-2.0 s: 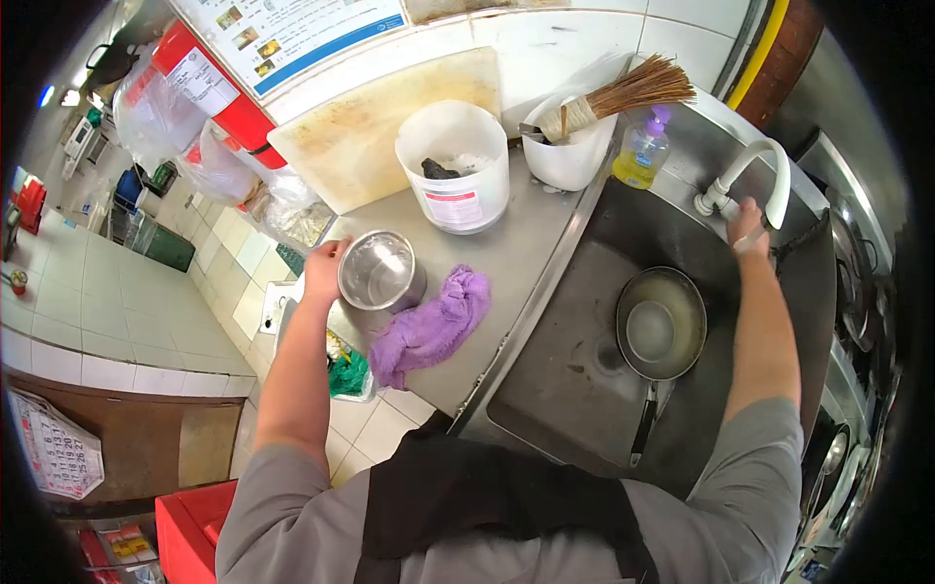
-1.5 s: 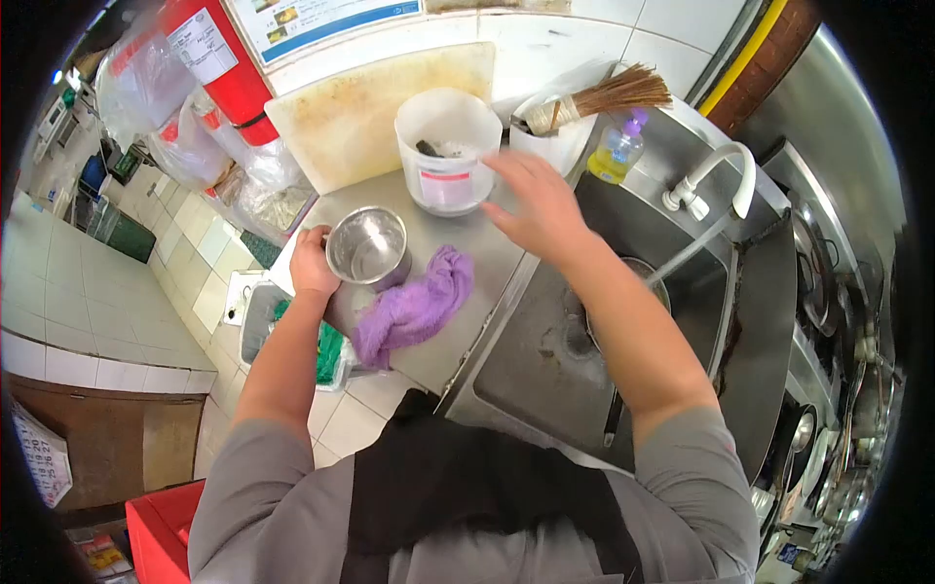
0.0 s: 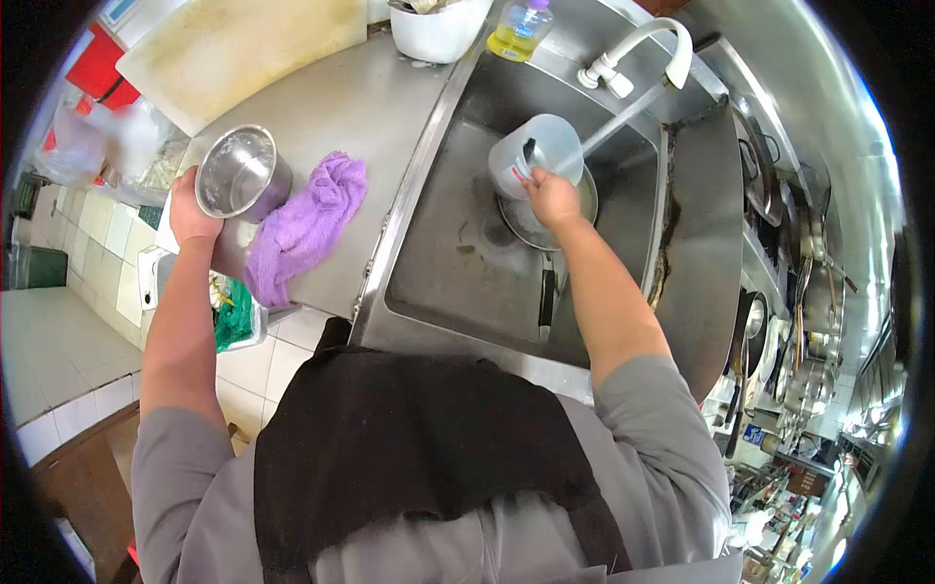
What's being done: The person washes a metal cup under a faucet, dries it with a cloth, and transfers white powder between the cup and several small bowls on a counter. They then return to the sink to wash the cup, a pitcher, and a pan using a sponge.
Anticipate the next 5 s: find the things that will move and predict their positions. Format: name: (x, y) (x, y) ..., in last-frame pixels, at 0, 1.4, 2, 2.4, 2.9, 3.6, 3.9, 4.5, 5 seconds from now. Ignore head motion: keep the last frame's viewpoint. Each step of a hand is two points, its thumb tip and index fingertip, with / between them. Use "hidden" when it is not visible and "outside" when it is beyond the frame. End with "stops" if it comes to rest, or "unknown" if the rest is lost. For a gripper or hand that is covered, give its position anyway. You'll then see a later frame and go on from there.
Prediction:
white plastic tub with red label: (535, 158) (564, 168) (563, 165) (564, 167) (568, 164) (573, 161) (573, 154) (455, 115) (369, 127)
left hand: (214, 185)/(205, 168) (213, 186)/(202, 167) (213, 186)/(203, 171) (214, 185)/(204, 169) (212, 186)/(203, 168) (211, 184)/(202, 169) (212, 185)/(204, 169) (194, 192)/(188, 181) (218, 205)/(198, 191)
right hand: (525, 181)/(534, 181) (563, 192)/(570, 182) (569, 191)/(576, 183) (571, 192)/(578, 183) (574, 195)/(583, 187) (572, 193)/(581, 190) (572, 188)/(582, 186) (492, 163)/(498, 145) (589, 94)/(588, 94)

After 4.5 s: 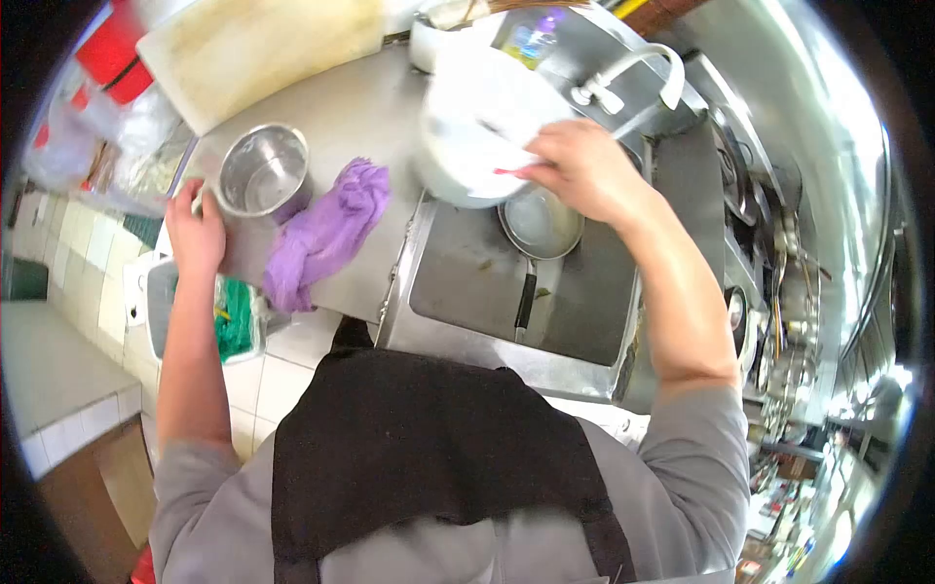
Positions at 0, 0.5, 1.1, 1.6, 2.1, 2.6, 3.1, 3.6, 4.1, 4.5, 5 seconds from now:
white plastic tub with red label: (485, 128) (393, 95) stops
small clump of food scraps: hidden hidden hidden hidden (497, 260) (484, 250) (482, 245) (451, 213) (464, 233) (77, 154) hidden
left hand: (208, 192)/(199, 180) (232, 207)/(210, 192) (222, 217)/(209, 208) (217, 217)/(200, 210) (223, 215)/(206, 199) (223, 219)/(207, 203) (226, 217)/(208, 199) (223, 218)/(209, 202) (238, 207)/(212, 191) (228, 213)/(204, 198) (233, 218)/(217, 198)
right hand: (527, 173)/(531, 158) (591, 113)/(588, 112) (609, 97)/(593, 113) (536, 301)/(540, 298) (488, 256)/(499, 258) (482, 250)/(484, 253) (479, 243)/(483, 246) (446, 214)/(450, 212) (458, 243)/(455, 241) (104, 184)/(87, 175) (120, 314)/(121, 312)

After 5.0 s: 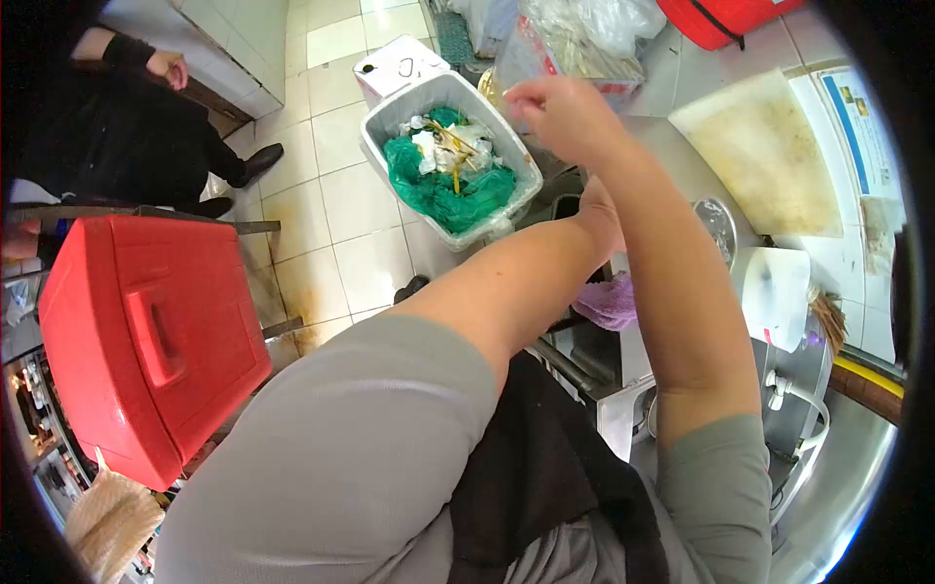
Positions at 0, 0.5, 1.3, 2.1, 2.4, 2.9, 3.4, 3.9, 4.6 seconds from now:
left hand: (643, 206)/(646, 176) (663, 205)/(661, 174) (661, 215)/(669, 188) (616, 177)/(626, 149) (607, 172)/(617, 145) (601, 166)/(613, 136) (605, 173)/(612, 146) (607, 173)/(617, 148) (601, 170)/(610, 143)
right hand: (523, 104)/(511, 98) (707, 386)/(702, 384) (633, 369)/(638, 373) (644, 365)/(642, 374) stops

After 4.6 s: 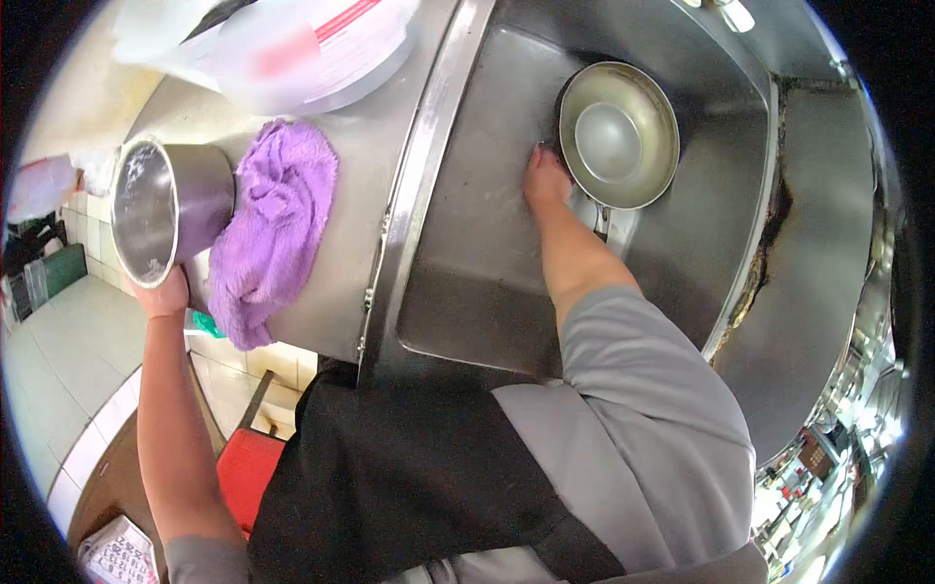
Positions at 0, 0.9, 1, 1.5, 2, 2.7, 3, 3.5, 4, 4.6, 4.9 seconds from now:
left hand: (165, 244)/(145, 225) (148, 240)/(126, 223) (147, 240)/(122, 226) (156, 233)/(133, 215) (158, 221)/(129, 204) (164, 234)/(128, 216) (163, 236)/(130, 218) (166, 234)/(127, 215) (165, 232)/(130, 212) (151, 226)/(128, 212) (156, 223)/(130, 200)

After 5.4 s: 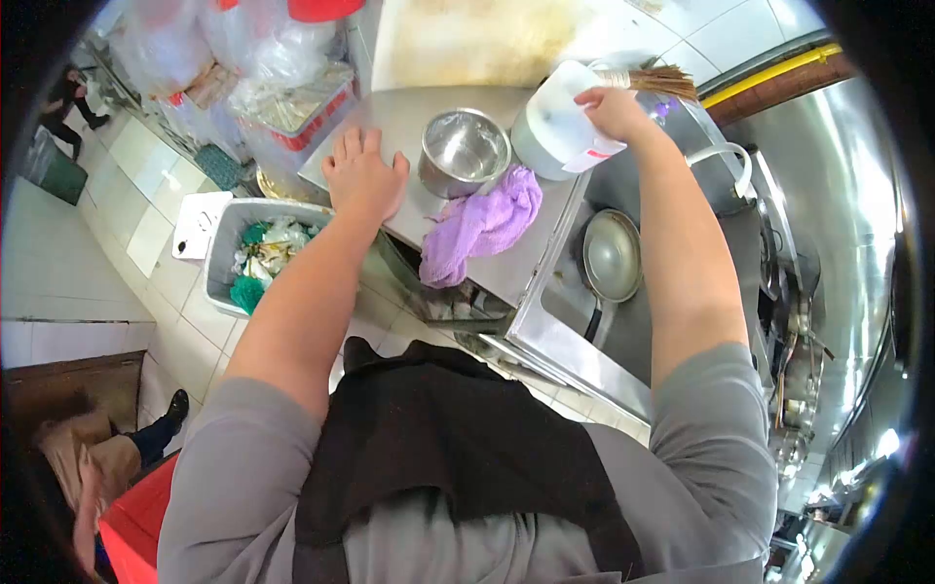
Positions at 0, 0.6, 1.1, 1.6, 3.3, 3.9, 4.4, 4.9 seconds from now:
metal cup: (465, 152) (465, 152) (465, 152) (568, 195) (613, 211) (667, 219) (678, 217) (646, 224)
dark scouring sponge: hidden hidden (676, 112) (646, 278) hidden (682, 219) (654, 219) (649, 218)
left hand: (396, 157)/(373, 131) (402, 155)/(380, 133) (422, 135)/(395, 125) (544, 184)/(548, 143) (613, 195)/(604, 183) (665, 203)/(673, 190) (669, 211)/(687, 206) (643, 208)/(658, 197)
right hand: (578, 112)/(578, 101) (556, 131)/(546, 110) (686, 106)/(670, 106) (653, 271)/(644, 264) (687, 197)/(697, 195) (682, 222)/(688, 213) (653, 210)/(647, 215) (651, 218)/(658, 216)

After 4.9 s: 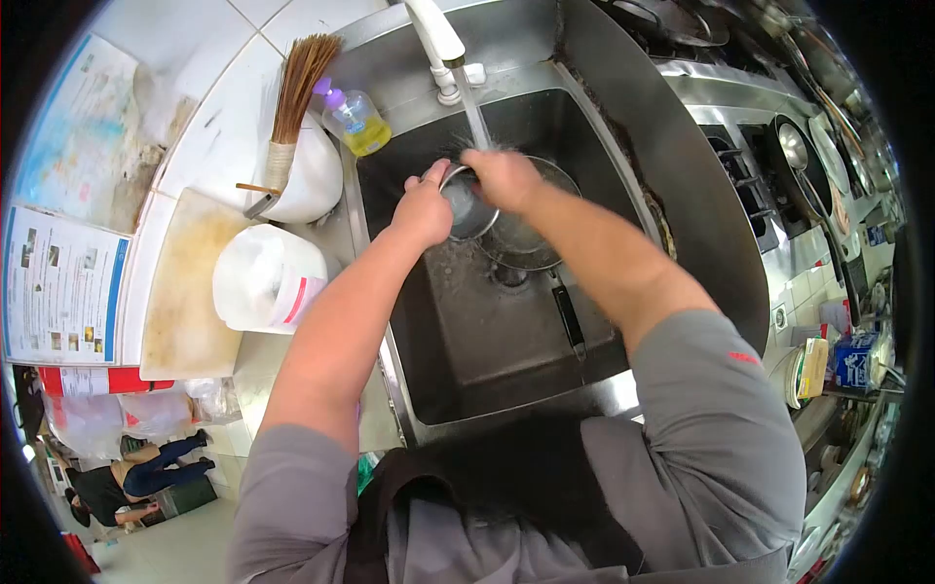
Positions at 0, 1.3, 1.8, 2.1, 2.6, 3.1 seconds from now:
metal cup: (466, 203) (487, 158) (457, 162) (476, 194) (445, 193) (453, 204)
dark scouring sponge: (475, 178) (484, 166) (486, 169) (487, 171) (463, 154) (439, 154)
left hand: (438, 200)/(444, 160) (452, 170)/(447, 122) (444, 166)/(421, 128) (458, 189)/(439, 149) (422, 202)/(410, 175) (439, 213)/(450, 213)
right hand: (472, 181)/(478, 164) (469, 175)/(469, 184) (468, 170)/(475, 181) (477, 184)/(492, 176) (480, 166)/(482, 151) (459, 188)/(453, 158)

